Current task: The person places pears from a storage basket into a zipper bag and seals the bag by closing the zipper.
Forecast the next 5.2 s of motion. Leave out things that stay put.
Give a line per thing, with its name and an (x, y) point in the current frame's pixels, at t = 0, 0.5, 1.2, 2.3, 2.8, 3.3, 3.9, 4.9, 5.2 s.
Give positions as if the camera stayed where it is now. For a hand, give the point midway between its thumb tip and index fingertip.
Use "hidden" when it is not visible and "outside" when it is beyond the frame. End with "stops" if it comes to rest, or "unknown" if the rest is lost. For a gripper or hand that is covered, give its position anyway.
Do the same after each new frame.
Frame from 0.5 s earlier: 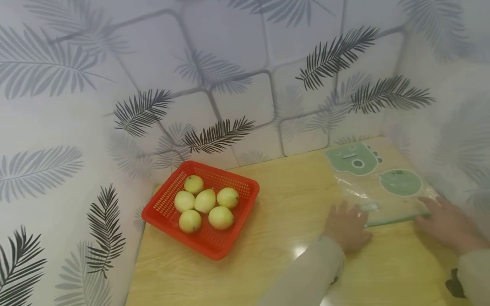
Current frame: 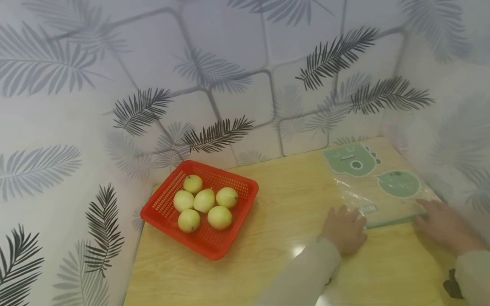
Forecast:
clear zipper bag with green dinosaur print: (374, 181) (369, 187) (358, 204) (348, 219) (339, 226) (328, 241) (315, 254) (305, 266) (301, 263)
left hand: (358, 222) (356, 232) (360, 254) (303, 218) (296, 235) (284, 265) (272, 287) outside (236, 282)
right hand: (405, 203) (402, 209) (397, 213) (389, 212) (380, 213) (365, 214) (351, 215) (331, 222) (321, 218)

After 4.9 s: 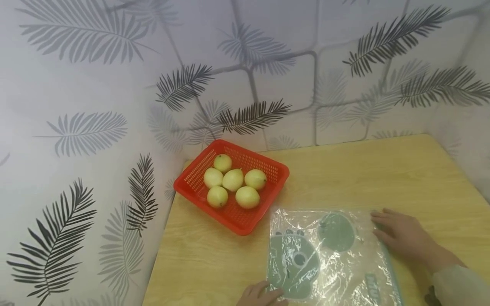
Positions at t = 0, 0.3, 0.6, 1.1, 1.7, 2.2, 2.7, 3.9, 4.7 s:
red plastic basket: (231, 186) (231, 186) (231, 186) (233, 186) (233, 186) (231, 180) (230, 174) (244, 168) (275, 164)
left hand: (286, 302) (259, 263) (203, 207) (187, 178) (187, 179) (185, 186) (187, 190) (202, 190) (231, 184)
right hand: (363, 219) (352, 213) (308, 201) (282, 192) (270, 191) (271, 180) (273, 170) (285, 170) (319, 165)

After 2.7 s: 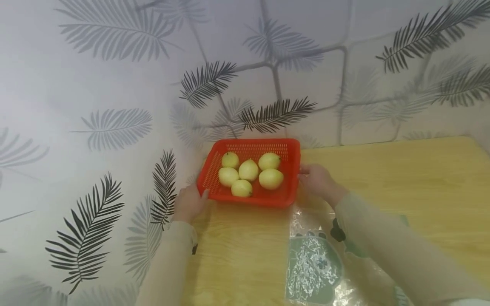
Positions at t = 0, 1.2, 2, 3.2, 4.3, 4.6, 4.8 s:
red plastic basket: (250, 173) (264, 167) (297, 164) (346, 160) stops
left hand: (207, 187) (221, 187) (251, 183) (292, 181) (292, 219) (289, 219) (283, 219)
right hand: (294, 170) (308, 170) (344, 167) (410, 173) (402, 243) (398, 246) (390, 243)

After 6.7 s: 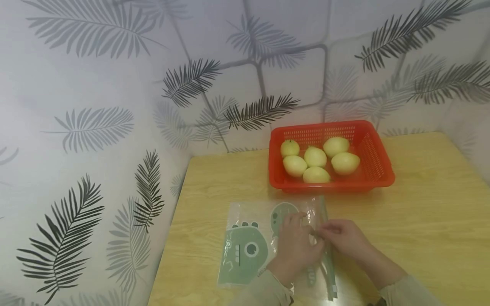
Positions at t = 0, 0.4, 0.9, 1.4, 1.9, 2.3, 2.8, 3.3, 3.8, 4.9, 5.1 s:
clear zipper bag with green dinosaur print: (276, 245) (268, 245) (272, 244) (277, 239) (263, 236) (261, 236) stops
yellow pear: (345, 163) (345, 163) (345, 163) (345, 163) (345, 163) (345, 163) (343, 162) (342, 164) (345, 166) (344, 164) (338, 176)
left hand: (313, 230) (304, 227) (295, 220) (281, 214) (285, 217) stops
right hand: (312, 224) (317, 224) (319, 230) (328, 228) (324, 220) (329, 180) (330, 157) (332, 156) (333, 165) (330, 160) (323, 171)

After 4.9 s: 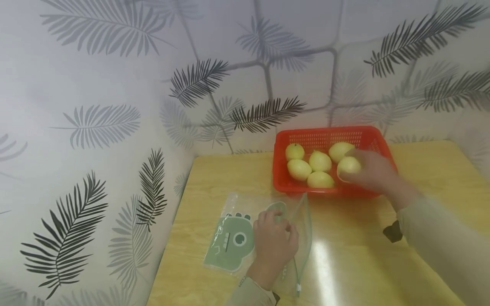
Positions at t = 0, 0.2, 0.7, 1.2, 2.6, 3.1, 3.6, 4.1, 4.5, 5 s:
clear zipper bag with green dinosaur print: (261, 237) (261, 237) (261, 237) (260, 237) (253, 249) (263, 239) (261, 239) stops
yellow pear: (350, 169) (343, 181) (321, 220) (310, 234) hidden hidden hidden hidden hidden hidden
right hand: (336, 165) (329, 176) (309, 213) (298, 227) (283, 229) unknown

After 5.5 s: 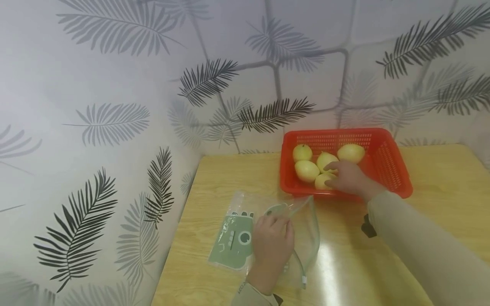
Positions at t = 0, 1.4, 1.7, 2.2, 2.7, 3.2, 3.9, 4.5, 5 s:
yellow pear: (326, 182) (327, 177) (330, 174) (331, 174) (328, 197) (315, 224) (301, 229) hidden hidden
right hand: (319, 174) (319, 174) (321, 171) (321, 168) (318, 190) (307, 216) (290, 224) (285, 216) (286, 219)

